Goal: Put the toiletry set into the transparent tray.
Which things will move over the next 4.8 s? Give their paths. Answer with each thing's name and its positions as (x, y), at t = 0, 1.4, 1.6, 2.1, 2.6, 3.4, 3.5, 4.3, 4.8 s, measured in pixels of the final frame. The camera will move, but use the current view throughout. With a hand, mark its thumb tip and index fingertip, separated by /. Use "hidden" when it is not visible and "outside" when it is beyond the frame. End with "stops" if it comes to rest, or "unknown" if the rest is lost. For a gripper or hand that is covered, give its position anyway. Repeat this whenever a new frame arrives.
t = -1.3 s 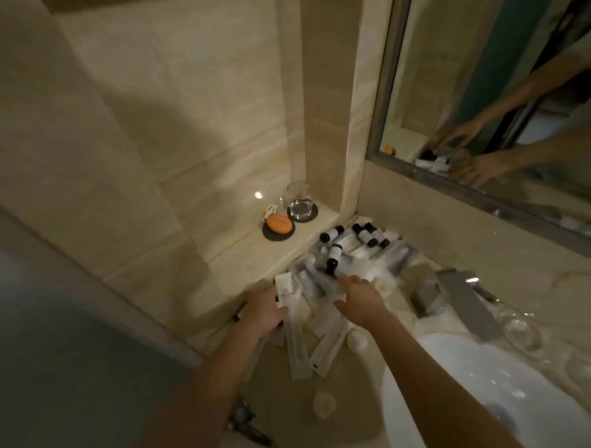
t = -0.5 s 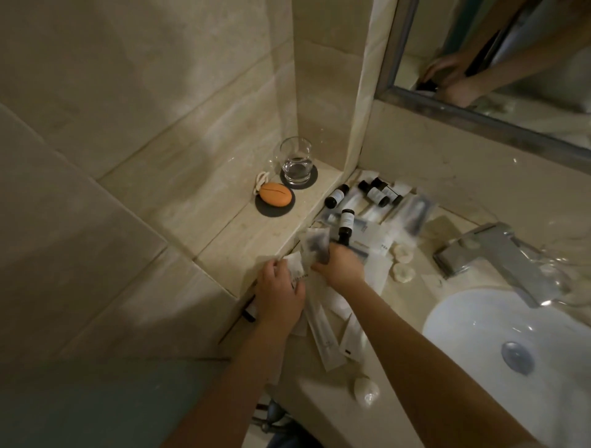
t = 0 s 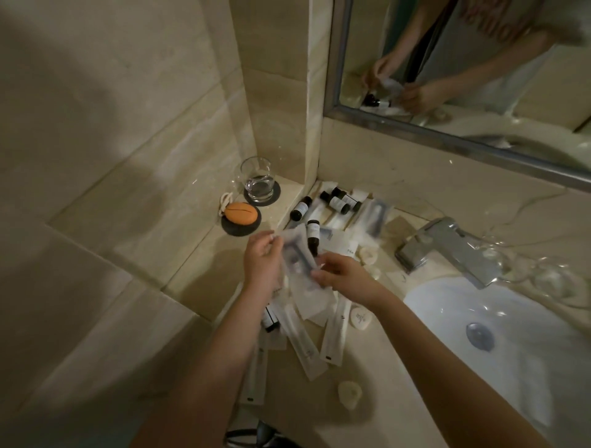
razor kit in translucent packet: (299, 263) (304, 267) (328, 276) (468, 330) outside outside outside outside outside
razor kit in translucent packet: (309, 282) (340, 264) (365, 289) (536, 373) outside outside outside outside outside
left hand: (279, 235)/(283, 236) (279, 226)/(289, 233) (309, 239)/(320, 243) (485, 319)/(487, 334) outside outside outside outside outside
right hand: (309, 272)/(310, 269) (332, 271)/(330, 263) (353, 298)/(352, 286) (505, 373)/(504, 352) outside outside outside outside outside

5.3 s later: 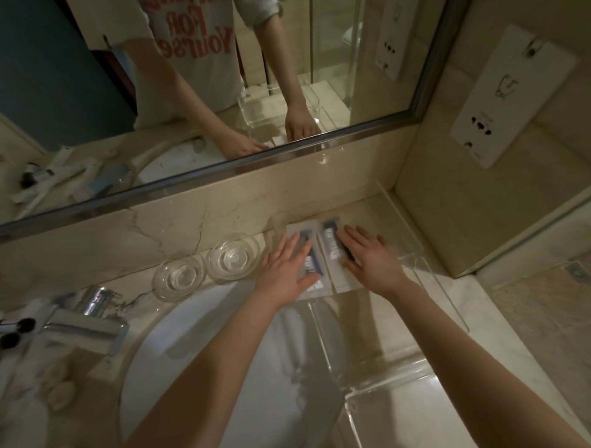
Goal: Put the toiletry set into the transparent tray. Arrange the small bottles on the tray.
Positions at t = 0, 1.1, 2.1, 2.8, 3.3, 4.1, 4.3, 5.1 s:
small dark bottle with white label: outside outside outside outside outside outside outside (234, 245)
small dark bottle with white label: outside outside outside outside outside (18, 377) (73, 381) (298, 216)
left hand: (318, 272)/(308, 236) (283, 288)/(270, 261) outside outside outside outside outside (236, 238)/(234, 229)
right hand: (340, 257)/(339, 230) (316, 284)/(314, 260) outside outside outside outside (30, 389)/(24, 393) (286, 216)/(290, 202)

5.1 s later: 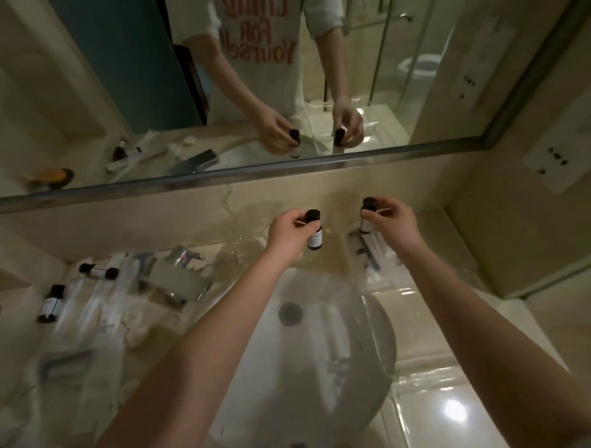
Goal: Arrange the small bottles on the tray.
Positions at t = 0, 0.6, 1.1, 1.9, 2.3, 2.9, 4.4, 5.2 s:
small dark bottle with white label: (314, 230) (344, 212) (347, 211) stops
left hand: (317, 224)/(315, 216) (348, 209)/(343, 201) (353, 200)/(345, 203) (347, 203)/(348, 195) (351, 203)/(348, 195) (349, 204)/(346, 197) (190, 364)/(184, 344) outside
right hand: (363, 212)/(365, 201) (370, 207)/(370, 193) (376, 199)/(368, 190) (370, 199)/(362, 194) (370, 200)/(365, 193) (366, 201)/(363, 194) (237, 366)/(237, 344) outside

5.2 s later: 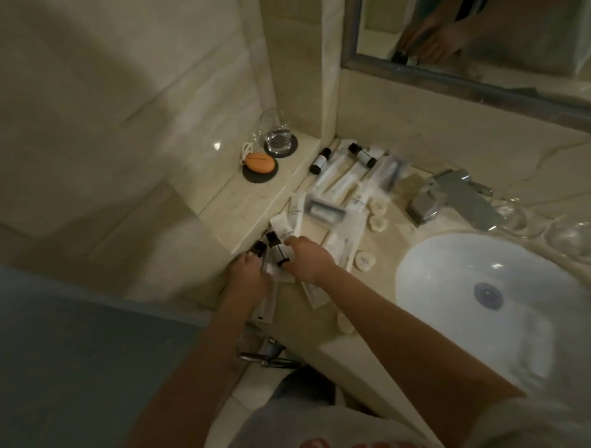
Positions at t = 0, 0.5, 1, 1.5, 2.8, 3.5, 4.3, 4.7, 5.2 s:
small dark bottle with white label: (278, 248) (273, 241) (309, 238) (499, 271) outside outside outside outside outside
small dark bottle with white label: (256, 252) (256, 251) (272, 249) (443, 252) outside outside outside outside outside
left hand: (264, 268)/(257, 263) (259, 259)/(254, 258) (276, 255)/(273, 255) (428, 261)/(422, 243) outside outside outside outside outside
right hand: (282, 261)/(287, 244) (274, 252)/(283, 255) (305, 254)/(307, 242) (469, 281)/(477, 270) outside outside outside outside outside

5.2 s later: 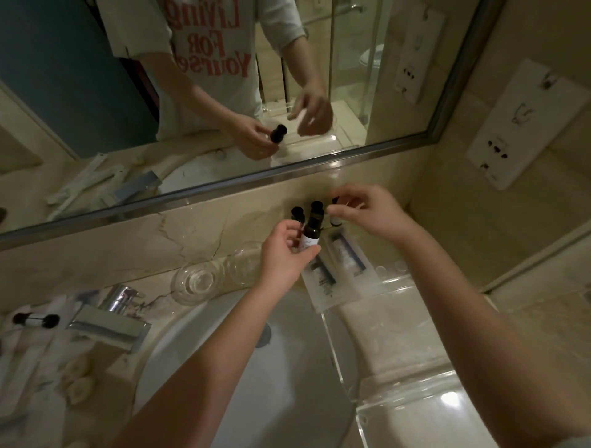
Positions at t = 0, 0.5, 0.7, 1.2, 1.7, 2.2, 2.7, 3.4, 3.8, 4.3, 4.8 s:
small dark bottle with white label: (310, 236) (363, 224) (368, 206) (353, 207) stops
small dark bottle with white label: (36, 321) (36, 321) (36, 321) (36, 321) (36, 321) (36, 321) (36, 321) (35, 319) (55, 314) (40, 314) (33, 342)
left hand: (320, 247)/(303, 227) (333, 232)/(325, 215) (314, 219)/(310, 200) (307, 224)/(304, 209) (291, 242)/(288, 222) (182, 358)/(177, 335) outside/(12, 447) outside outside outside outside
right hand: (328, 208)/(327, 194) (363, 217)/(364, 208) (367, 203)/(364, 194) (353, 204)/(348, 193) (340, 226)/(341, 207) (222, 359)/(224, 333) outside/(68, 421) (18, 342)/(28, 312) (43, 327)/(56, 311) (20, 328)/(31, 325) outside/(12, 354)

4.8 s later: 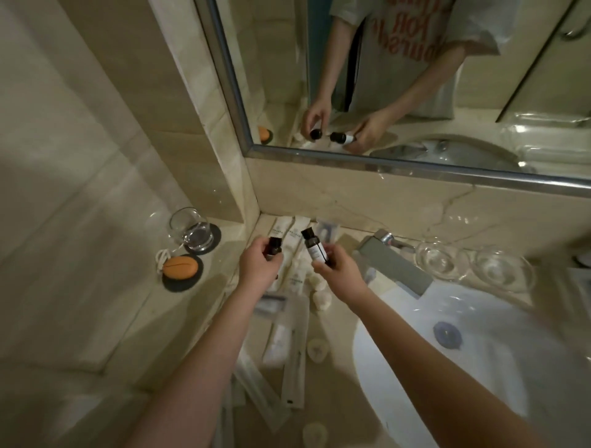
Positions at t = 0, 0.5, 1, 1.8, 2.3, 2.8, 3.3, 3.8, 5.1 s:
small dark bottle with white label: (315, 248) (428, 302) outside outside outside outside outside outside outside
small dark bottle with white label: (272, 248) (376, 297) (581, 313) outside outside outside outside outside outside
left hand: (281, 253)/(276, 241) (387, 290)/(388, 278) outside outside outside outside outside outside outside
right hand: (313, 261)/(317, 251) (428, 323)/(441, 316) outside outside outside outside outside outside outside

